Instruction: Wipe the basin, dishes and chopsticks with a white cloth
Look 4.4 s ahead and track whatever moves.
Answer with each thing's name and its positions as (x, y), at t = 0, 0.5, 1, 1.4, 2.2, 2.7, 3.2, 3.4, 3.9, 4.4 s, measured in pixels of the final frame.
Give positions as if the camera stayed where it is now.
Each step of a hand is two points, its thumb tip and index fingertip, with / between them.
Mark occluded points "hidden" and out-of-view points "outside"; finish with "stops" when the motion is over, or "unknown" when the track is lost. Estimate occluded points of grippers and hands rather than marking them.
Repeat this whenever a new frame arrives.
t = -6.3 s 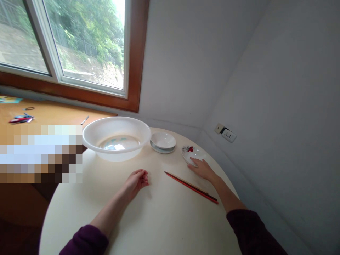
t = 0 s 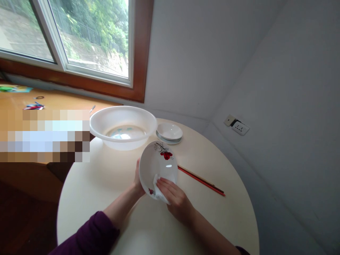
white bowl with red flower pattern: (158, 169) (160, 178) (160, 169) (157, 163) (163, 184) (171, 173) (169, 168) (166, 166) (164, 165) (161, 162)
white cloth: (160, 190) (171, 197) (168, 186) (162, 181) (182, 185) (186, 179) (180, 181) (181, 183) (184, 163) (180, 160)
right hand: (167, 193)/(155, 185) (175, 198)/(166, 192) (174, 189)/(162, 182) (165, 183)/(156, 178) (179, 194)/(172, 187) (186, 188)/(178, 184) (181, 183)/(175, 182) (181, 187)/(176, 179) (184, 171)/(184, 155) (184, 166)/(174, 157)

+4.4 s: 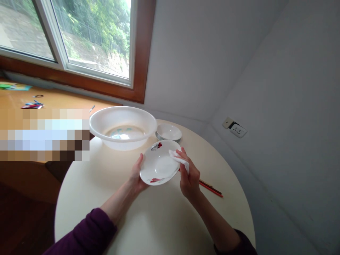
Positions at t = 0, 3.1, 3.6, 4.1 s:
white bowl with red flower pattern: (160, 162) (151, 179) (153, 174) (154, 169)
white cloth: (180, 160) (152, 146) hidden hidden
right hand: (183, 166)/(174, 157) (155, 148)/(151, 156) unknown

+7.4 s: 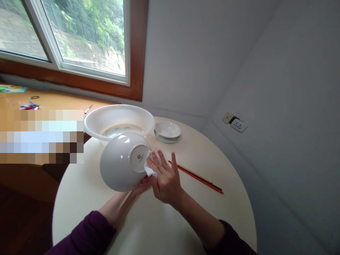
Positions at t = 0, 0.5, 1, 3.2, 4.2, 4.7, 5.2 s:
white cloth: (150, 166) (155, 169) (160, 209) (168, 178) (139, 172) (134, 196) (166, 175)
right hand: (152, 176)/(147, 159) (158, 182)/(159, 158) (174, 187)/(158, 195) (173, 169)/(163, 164) (142, 184)/(139, 155) (139, 207)/(124, 181) (171, 165)/(170, 164)

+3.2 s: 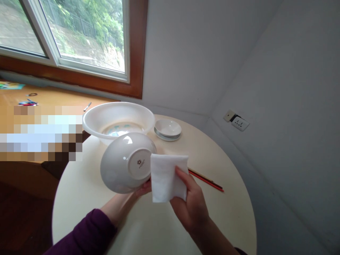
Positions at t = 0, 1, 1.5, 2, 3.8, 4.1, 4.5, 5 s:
white bowl with red flower pattern: (128, 163) hidden hidden (128, 165) (157, 177) (158, 181) (167, 187) (173, 189)
white cloth: (168, 177) (139, 171) (133, 197) (168, 173) (172, 200) stops
right hand: (173, 167)/(163, 163) (141, 183)/(139, 153) (139, 207)/(123, 180) (172, 163)/(171, 162) (167, 204)/(143, 186) (174, 188)/(145, 189) (179, 197)/(175, 204) (191, 203)/(195, 208)

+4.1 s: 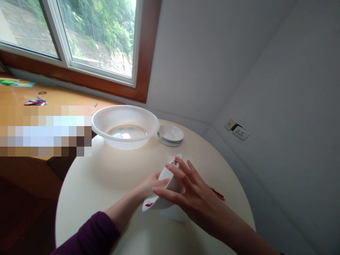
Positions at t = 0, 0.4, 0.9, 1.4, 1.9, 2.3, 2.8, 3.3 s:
white bowl with red flower pattern: (165, 184) (171, 192) (176, 194) (200, 106) (180, 120) (172, 129) stops
right hand: (180, 193)/(154, 191) (185, 201)/(180, 208) (195, 208)/(200, 214) (206, 121)/(206, 122) (180, 127)/(180, 130) (175, 134)/(175, 137) (172, 138)/(173, 140) (171, 142)/(170, 138)

